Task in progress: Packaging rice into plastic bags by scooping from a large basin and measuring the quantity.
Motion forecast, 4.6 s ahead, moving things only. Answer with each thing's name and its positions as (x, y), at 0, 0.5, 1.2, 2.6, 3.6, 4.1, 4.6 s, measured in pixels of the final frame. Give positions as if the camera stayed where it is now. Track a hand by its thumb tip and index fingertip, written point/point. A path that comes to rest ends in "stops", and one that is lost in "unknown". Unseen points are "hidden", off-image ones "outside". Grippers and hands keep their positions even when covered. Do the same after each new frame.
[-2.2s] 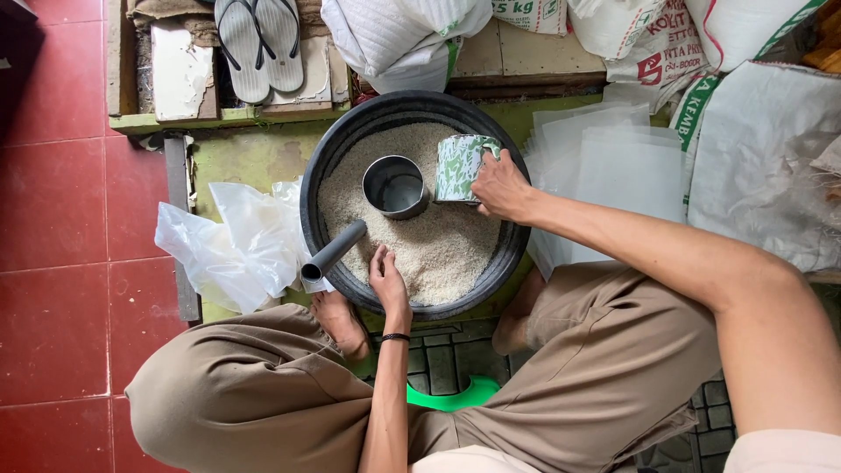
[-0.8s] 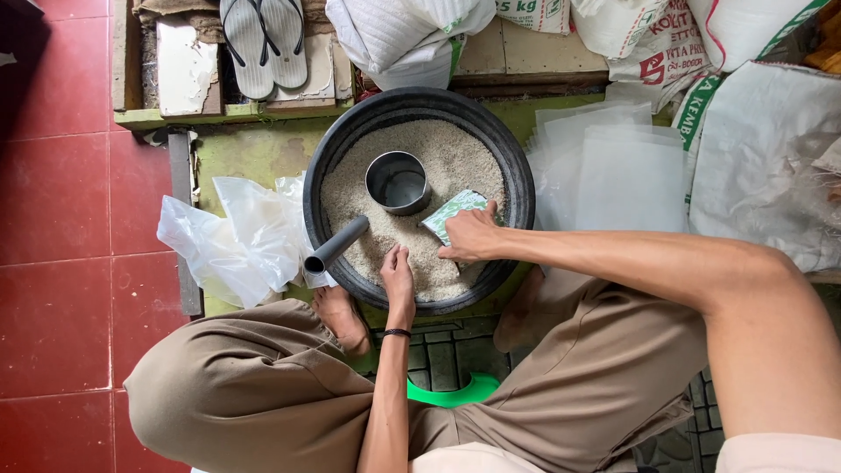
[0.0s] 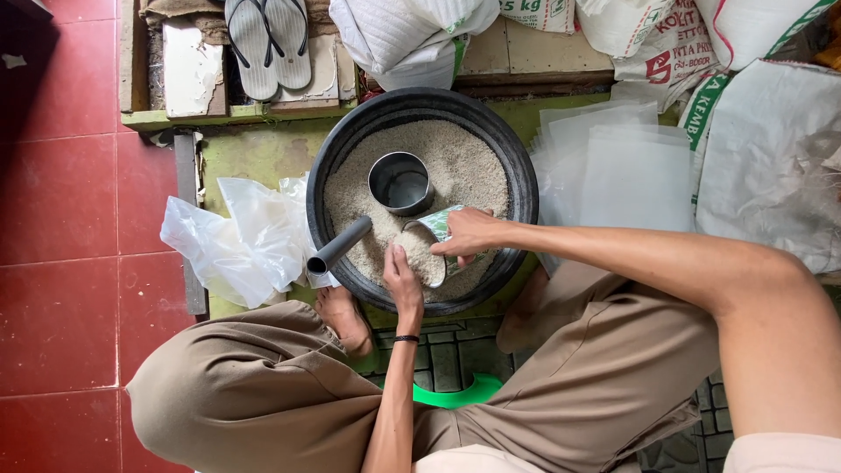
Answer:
green and white patterned scoop mug: (442, 240) (456, 231) (473, 217) (464, 221) (469, 222) (474, 217) (466, 218)
left hand: (394, 246)/(393, 235) (425, 248)/(416, 224) (395, 254)/(390, 242) (401, 248)/(414, 254) (426, 249)/(425, 232) (420, 247)/(418, 242) (388, 198)/(359, 173)
right hand: (434, 253)/(460, 259) (474, 225)/(502, 234) (497, 212)/(526, 214) (438, 249)/(457, 238) (493, 209)/(508, 203) (502, 207)/(515, 203) (488, 211)/(506, 214)

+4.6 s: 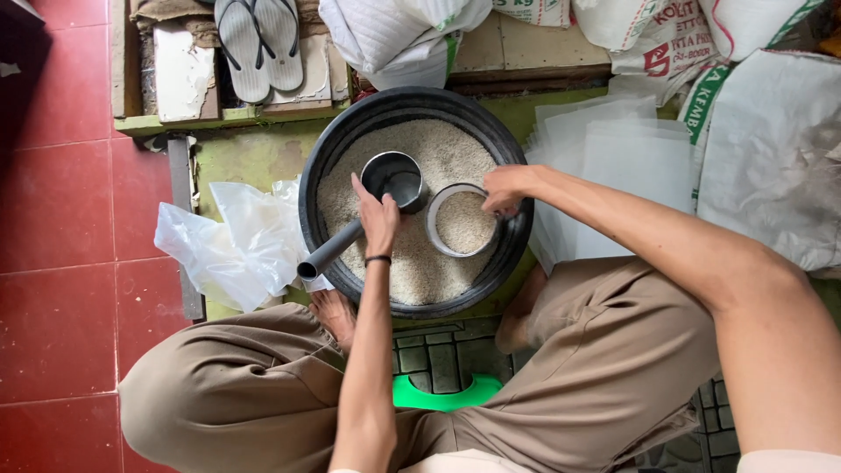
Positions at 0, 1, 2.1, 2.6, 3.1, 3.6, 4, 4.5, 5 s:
green and white patterned scoop mug: (464, 219) (482, 195) (465, 203) (467, 204) (465, 204) (467, 201) (471, 203) (479, 203) (482, 200)
metal measuring cup: (393, 183) (428, 220) stops
left hand: (385, 201)/(355, 176) (399, 222)/(398, 201) (399, 226)/(402, 208) (399, 224)/(402, 206) stops
right hand: (487, 213)/(505, 216) (473, 197)/(511, 193) (445, 216)/(472, 199) (439, 222)/(477, 207) (440, 225)/(477, 209) (441, 217)/(471, 201) (439, 215)/(478, 208) (439, 206)/(480, 207) (448, 195)/(482, 192)

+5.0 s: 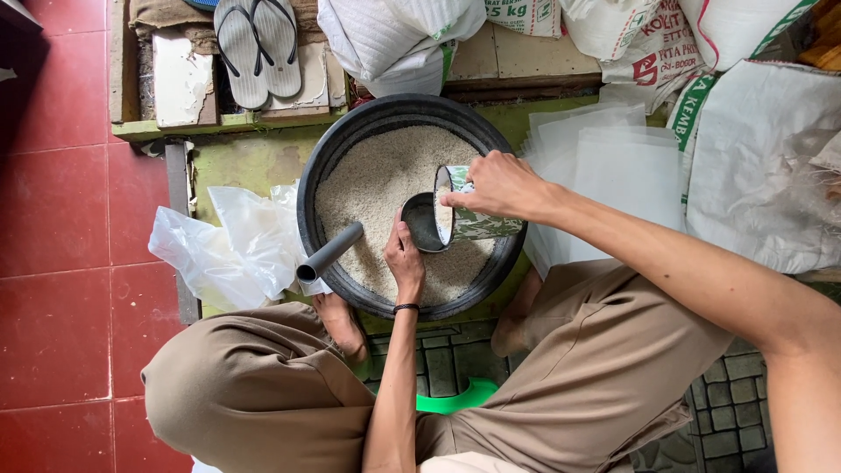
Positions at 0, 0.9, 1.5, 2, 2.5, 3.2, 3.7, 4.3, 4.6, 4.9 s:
green and white patterned scoop mug: (478, 202) (478, 204) (474, 206) (478, 206) (482, 206) (484, 206) (491, 210) (498, 215) stops
right hand: (445, 198)/(478, 194) (443, 206)/(477, 199) (443, 213)/(476, 206) (441, 208)/(474, 205) (441, 204)/(480, 205) (445, 209)/(485, 213) (450, 209)/(490, 213) (456, 215)/(497, 219) (455, 222)/(496, 224) (452, 223)/(492, 224)

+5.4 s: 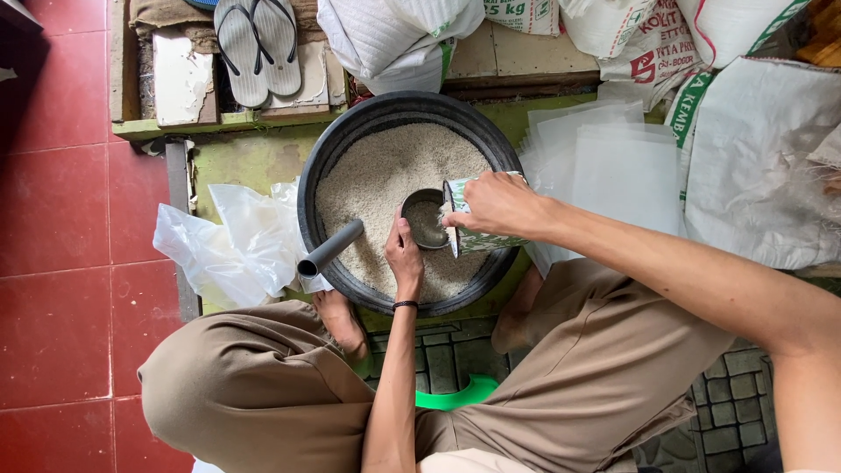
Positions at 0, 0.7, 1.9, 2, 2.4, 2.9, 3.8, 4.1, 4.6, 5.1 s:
green and white patterned scoop mug: (486, 213) (470, 214) (462, 200) (463, 199) (467, 198) (472, 196) (485, 199) stops
right hand: (444, 222)/(484, 222) (428, 222)/(466, 220) (416, 204)/(453, 201) (417, 202)/(454, 200) (421, 199)/(459, 200) (424, 197)/(464, 198) (437, 198)/(475, 199) (437, 197)/(476, 199) (442, 201)/(480, 203) (445, 205)/(483, 205)

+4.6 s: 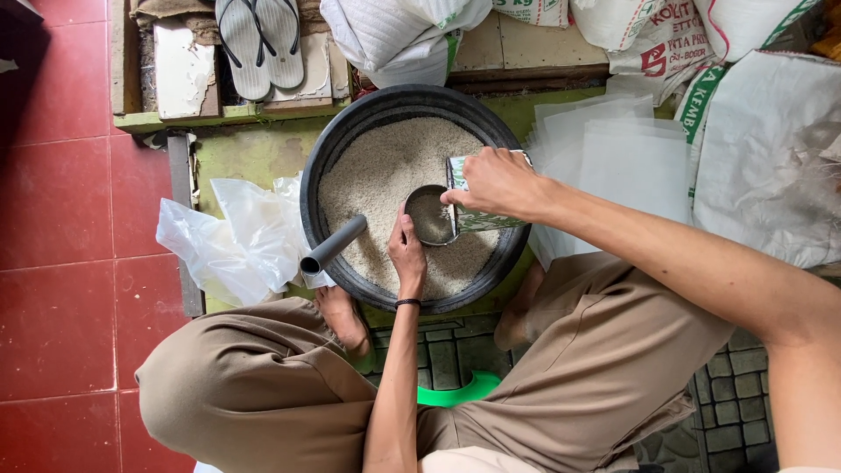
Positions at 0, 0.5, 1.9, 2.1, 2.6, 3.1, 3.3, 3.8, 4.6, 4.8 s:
green and white patterned scoop mug: (489, 193) (494, 197) (500, 202) (499, 202) (497, 198) (492, 201) (490, 203) (487, 203) (473, 197) (472, 196)
right hand: (446, 199)/(485, 201) (448, 203)/(487, 203) (451, 208)/(489, 204) (450, 207)/(489, 202) (450, 208)/(487, 201) (448, 216)/(482, 204) (447, 219)/(480, 207) (443, 221)/(475, 207) (430, 218)/(460, 203) (429, 215)/(459, 199)

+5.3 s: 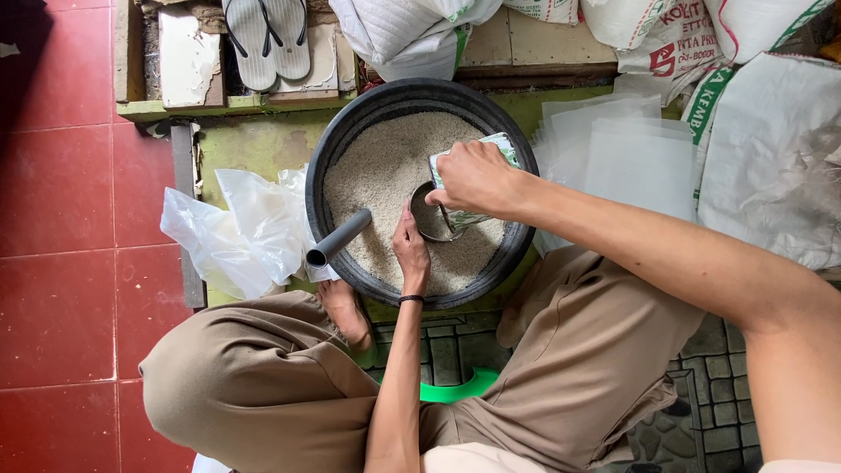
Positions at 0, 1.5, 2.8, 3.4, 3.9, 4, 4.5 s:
green and white patterned scoop mug: (477, 181) (478, 174) (498, 184) (504, 188) (501, 193) (500, 191) (494, 190)
right hand: (432, 202)/(460, 181) (430, 194)/(456, 170) (450, 203)/(478, 182) (453, 207)/(482, 186) (452, 210)/(481, 189) (452, 211)/(480, 190) (449, 219)/(468, 196)

